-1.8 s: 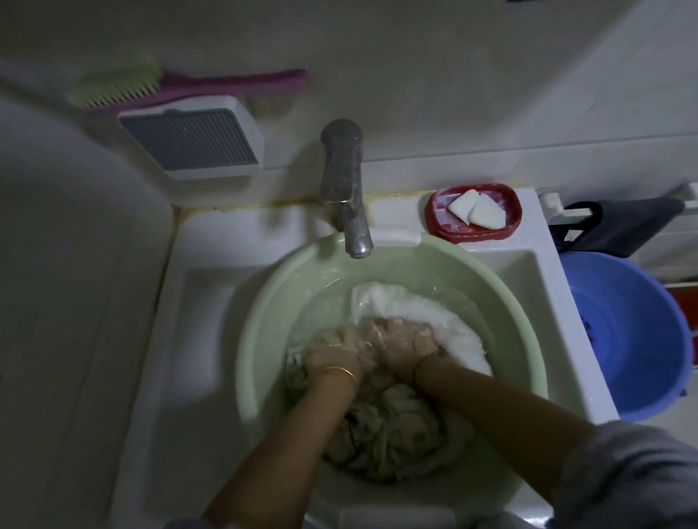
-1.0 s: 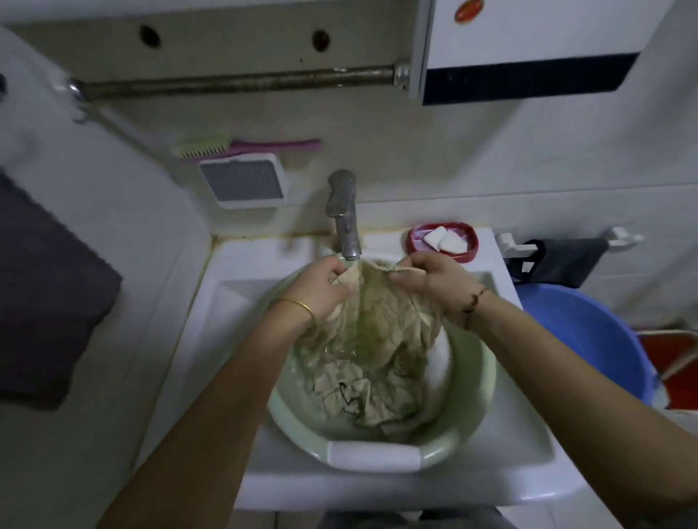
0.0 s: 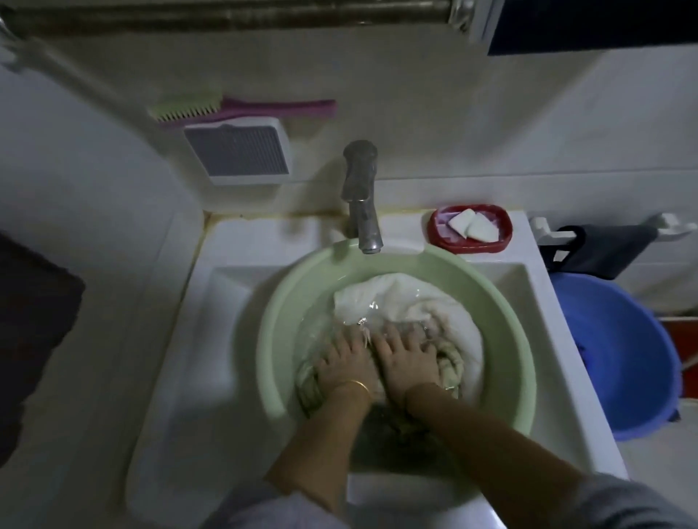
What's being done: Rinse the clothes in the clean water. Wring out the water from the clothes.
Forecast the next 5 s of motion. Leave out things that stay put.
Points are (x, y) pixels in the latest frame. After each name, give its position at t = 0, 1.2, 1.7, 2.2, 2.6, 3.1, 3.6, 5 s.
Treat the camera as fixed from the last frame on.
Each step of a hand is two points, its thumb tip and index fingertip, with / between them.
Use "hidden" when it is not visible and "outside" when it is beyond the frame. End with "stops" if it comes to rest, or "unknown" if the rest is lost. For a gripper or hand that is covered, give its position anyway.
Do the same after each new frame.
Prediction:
beige-green garment with dark trim: (382, 380) (414, 363) (428, 309) (448, 263) (434, 290) (424, 318) (406, 315) (397, 312)
left hand: (362, 353)/(353, 325) (419, 265)/(426, 268) (437, 378)/(402, 265) (384, 250)/(382, 221) (418, 247)/(439, 215) (414, 317)/(435, 282) (392, 280)/(427, 291) (371, 262)/(418, 293)
right hand: (378, 367)/(375, 325) (383, 315)/(389, 271) (429, 189)/(433, 198) (547, 203)/(520, 206) (465, 298)/(435, 333) (418, 299)/(388, 293) (410, 297)/(384, 286) (398, 288)/(428, 292)

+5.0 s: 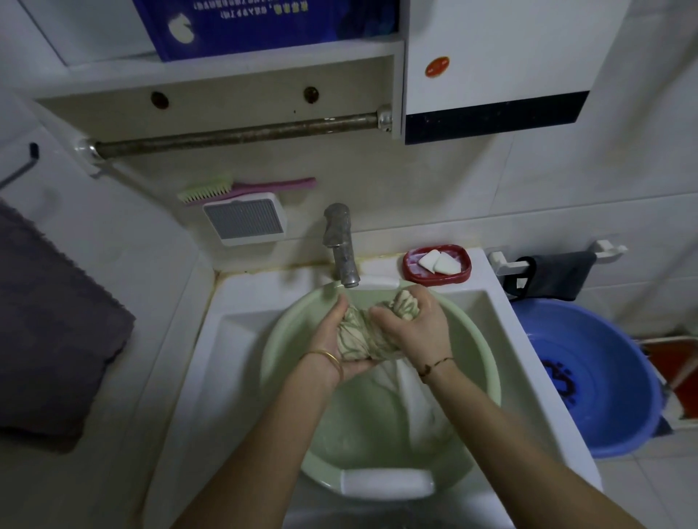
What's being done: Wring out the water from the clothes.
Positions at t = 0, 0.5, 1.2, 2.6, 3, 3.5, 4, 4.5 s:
beige-green garment with dark trim: (373, 329) (387, 335) (396, 330) (394, 323) (404, 321) (385, 322) (383, 315) (398, 324)
left hand: (349, 292)/(387, 312) (378, 318)/(401, 320) (386, 344)/(374, 306) (398, 306)/(402, 301) (408, 330)/(406, 289) (374, 290)/(370, 304) (374, 299)/(395, 298) (371, 283)/(366, 300)
right hand: (371, 310)/(395, 310) (385, 298)/(400, 306) (409, 307)/(394, 325) (405, 274)/(401, 280) (409, 286)/(391, 280) (382, 286)/(399, 292) (368, 300)/(379, 300) (395, 297)/(402, 291)

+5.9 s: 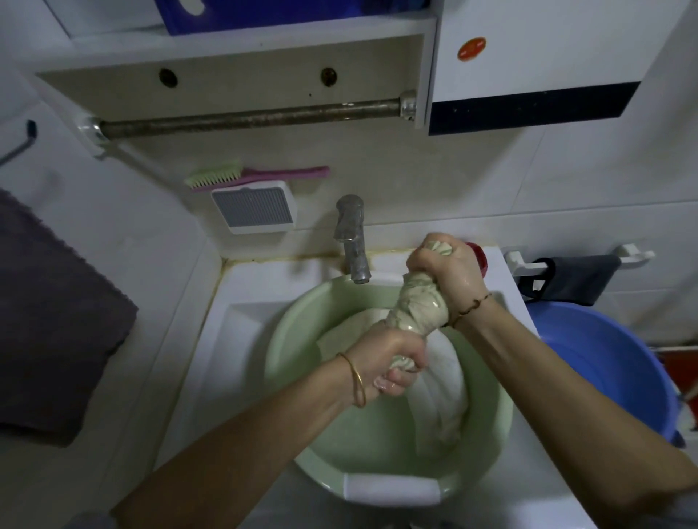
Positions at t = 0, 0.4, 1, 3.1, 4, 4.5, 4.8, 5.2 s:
beige-green garment with dark trim: (419, 305) (411, 308) (406, 334) (388, 310) (495, 328) (495, 317) (486, 315) (489, 315)
left hand: (423, 366)/(410, 350) (408, 345)/(400, 316) (384, 348)/(406, 290) (403, 280)/(409, 294) (468, 317)/(473, 294) (472, 319)/(470, 294) (464, 321)/(462, 298) (467, 324)/(463, 296)
right hand: (405, 265)/(427, 266) (420, 278)/(410, 284) (405, 308)/(395, 327) (398, 287)/(403, 276) (519, 337)/(526, 309) (520, 322)/(526, 293) (513, 324)/(522, 287) (507, 330)/(528, 280)

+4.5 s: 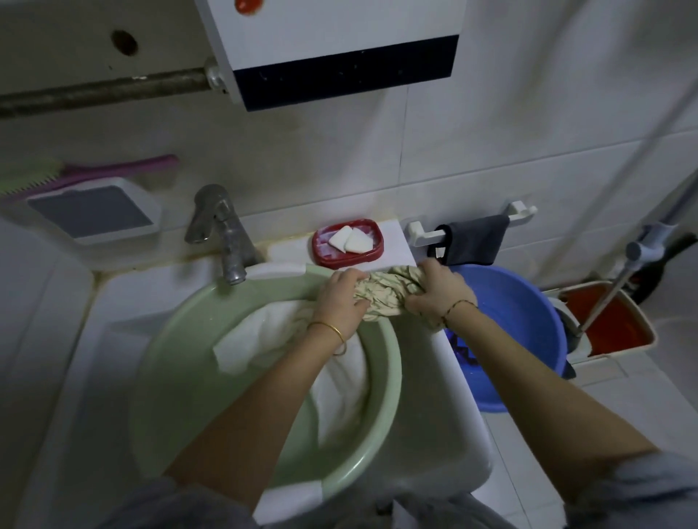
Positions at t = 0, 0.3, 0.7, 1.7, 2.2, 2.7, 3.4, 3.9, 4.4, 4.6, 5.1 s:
beige-green garment with dark trim: (393, 292) (387, 292) (388, 291) (378, 294) (397, 295) stops
white cloth: (322, 360) (322, 360) (322, 360) (317, 361) (291, 345) (286, 375) (268, 402) (261, 396) (260, 383) (237, 369) (264, 406)
left hand: (364, 300)/(362, 274) (360, 303)/(357, 279) (362, 306)/(358, 277) (302, 324)/(306, 302) (290, 385)/(300, 371) (258, 364)/(259, 350) (277, 366)/(280, 342) (254, 373)/(242, 361) (237, 348)/(226, 352) (227, 314)/(228, 312) (226, 361)/(234, 346)
right hand: (410, 296)/(416, 265) (405, 299)/(415, 259) (399, 305)/(417, 252) (396, 300)/(396, 265) (324, 364)/(322, 343) (316, 425)/(309, 403) (265, 339)/(265, 346) (278, 322)/(285, 339) (275, 335)/(281, 338) (254, 311)/(236, 331) (307, 360)/(300, 338)

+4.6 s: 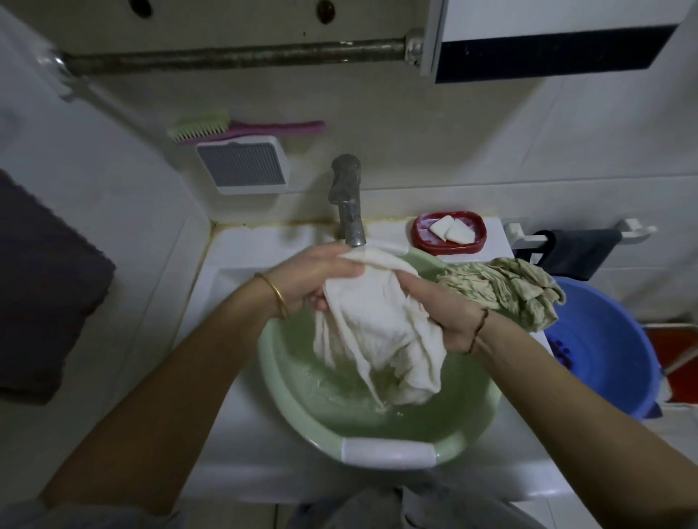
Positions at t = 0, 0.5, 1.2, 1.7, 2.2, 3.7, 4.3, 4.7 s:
white cloth: (378, 322) (363, 369) (370, 383) (365, 378) (366, 368) (376, 389) (386, 329) (377, 343)
left hand: (363, 273)/(366, 270) (328, 321)/(334, 309) (351, 323)/(354, 312) (358, 291)/(378, 289) (354, 314)/(348, 297) (353, 350)/(356, 332) (340, 285)/(356, 285) unknown
right hand: (386, 275)/(362, 291) (404, 335)/(396, 313) (388, 345)/(383, 323) (350, 291)/(360, 316) (371, 316)/(385, 297) (395, 352)/(397, 327) (364, 259)/(361, 263) unknown

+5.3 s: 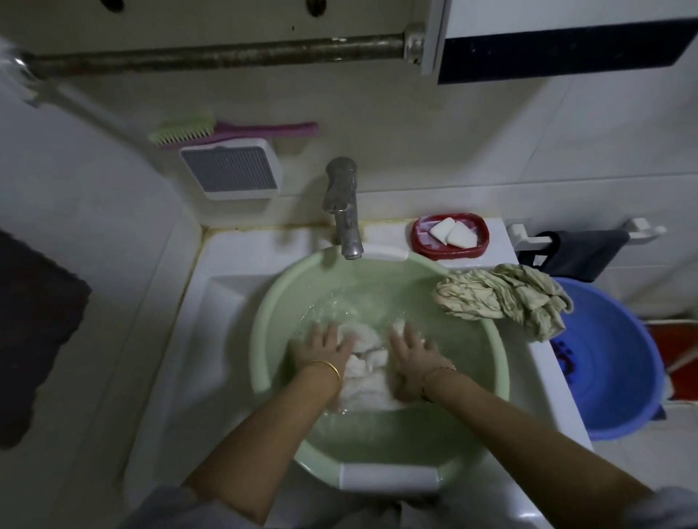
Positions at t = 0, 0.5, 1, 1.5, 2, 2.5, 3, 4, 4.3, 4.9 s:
white cloth: (366, 369) (363, 336) (369, 347) (362, 361) (365, 353) (366, 358) (361, 360) (365, 358) (358, 335) (367, 352)
left hand: (345, 398)/(350, 329) (352, 316)/(359, 320) (371, 307)/(375, 324) (344, 373)/(339, 339) (353, 305)/(381, 324) (345, 324)/(333, 309) (351, 329)/(358, 337) (341, 382)/(340, 343) (357, 306)/(356, 314) (344, 316)/(335, 304)
right hand: (391, 379)/(391, 324) (376, 349)/(381, 331) (376, 309)/(381, 328) (392, 373)/(400, 340) (344, 324)/(354, 341) (375, 341)/(398, 314) (366, 335)/(372, 334) (382, 373)/(405, 334) (357, 335)/(366, 332) (387, 327)/(407, 324)

